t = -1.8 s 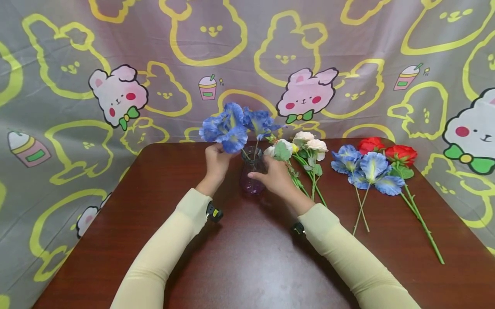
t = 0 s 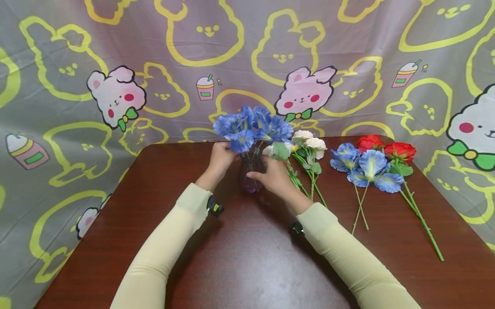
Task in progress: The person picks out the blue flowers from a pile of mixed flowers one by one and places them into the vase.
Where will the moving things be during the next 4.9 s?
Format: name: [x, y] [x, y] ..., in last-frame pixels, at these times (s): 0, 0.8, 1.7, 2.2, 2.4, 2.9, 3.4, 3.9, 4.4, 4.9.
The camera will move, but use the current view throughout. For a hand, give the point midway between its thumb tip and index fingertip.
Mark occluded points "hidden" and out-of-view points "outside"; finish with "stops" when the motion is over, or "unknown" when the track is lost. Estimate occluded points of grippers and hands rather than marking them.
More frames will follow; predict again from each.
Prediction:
left hand: [240, 148] [237, 151] [247, 163] stops
right hand: [250, 168] [251, 167] [251, 168] [252, 168] [252, 169] [270, 160] [318, 170] [348, 185] [352, 190] [355, 193]

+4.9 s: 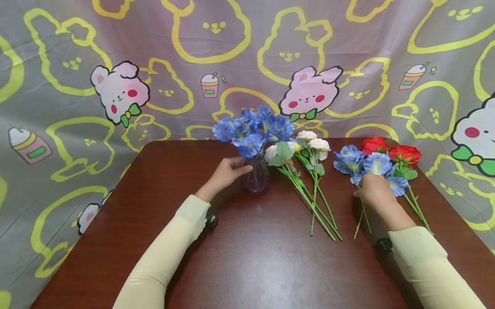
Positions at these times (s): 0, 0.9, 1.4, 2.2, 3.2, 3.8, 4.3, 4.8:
blue iris flower: [351, 164] [349, 157] [352, 135] [341, 102] [270, 99] [229, 127] [220, 137] [219, 139]
left hand: [250, 163] [250, 162] [252, 163] [250, 164] [232, 160] [233, 150] stops
right hand: [359, 196] [359, 190] [356, 171] [334, 145] [276, 145] [247, 165] [240, 173] [239, 174]

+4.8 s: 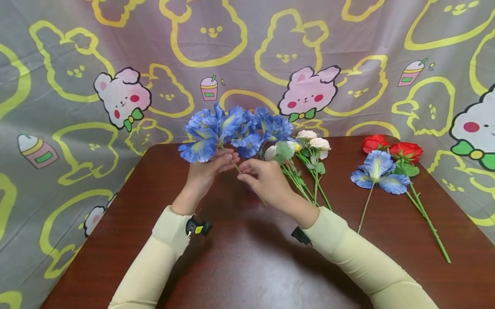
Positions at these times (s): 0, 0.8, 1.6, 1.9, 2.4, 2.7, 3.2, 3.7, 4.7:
blue iris flower: [213, 139] [179, 122] [165, 113] [170, 112] [188, 119] [196, 123] [211, 128] [220, 128] [236, 126]
left hand: [231, 152] [204, 130] [193, 120] [197, 119] [209, 126] [217, 130] [229, 137] [235, 139] [238, 148]
right hand: [238, 174] [263, 161] [262, 164] [259, 163] [257, 167] stops

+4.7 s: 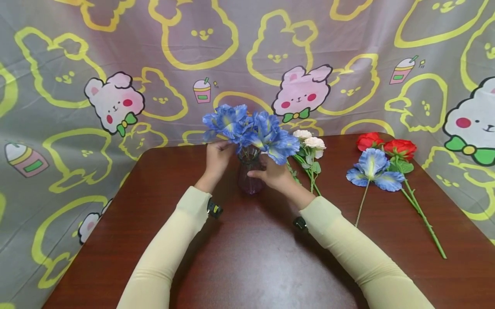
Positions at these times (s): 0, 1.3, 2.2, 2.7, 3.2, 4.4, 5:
left hand: [232, 150] [236, 155] [245, 164] stops
right hand: [254, 171] [251, 170] [252, 171] [254, 168] [299, 167] [364, 199] [362, 205]

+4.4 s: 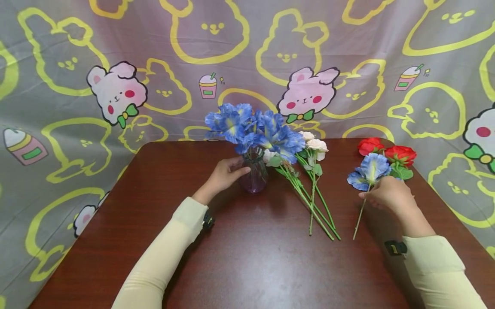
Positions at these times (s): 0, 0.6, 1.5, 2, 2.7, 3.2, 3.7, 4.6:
blue iris flower: [372, 176] [372, 178] [375, 163] [371, 133] [344, 102] [312, 101] [268, 114] [226, 139]
left hand: [247, 163] [247, 164] [246, 163] [247, 163] [246, 163] [238, 159] stops
right hand: [367, 203] [364, 208] [366, 196] [353, 169] [328, 147] [303, 147] [270, 157] [243, 176]

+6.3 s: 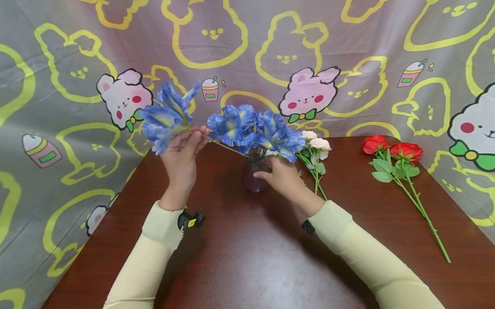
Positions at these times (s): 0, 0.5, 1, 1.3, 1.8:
blue iris flower: [172, 122] [194, 128] [208, 137] [215, 139] hidden
left hand: [199, 130] [214, 135] [225, 140] [232, 144] unknown

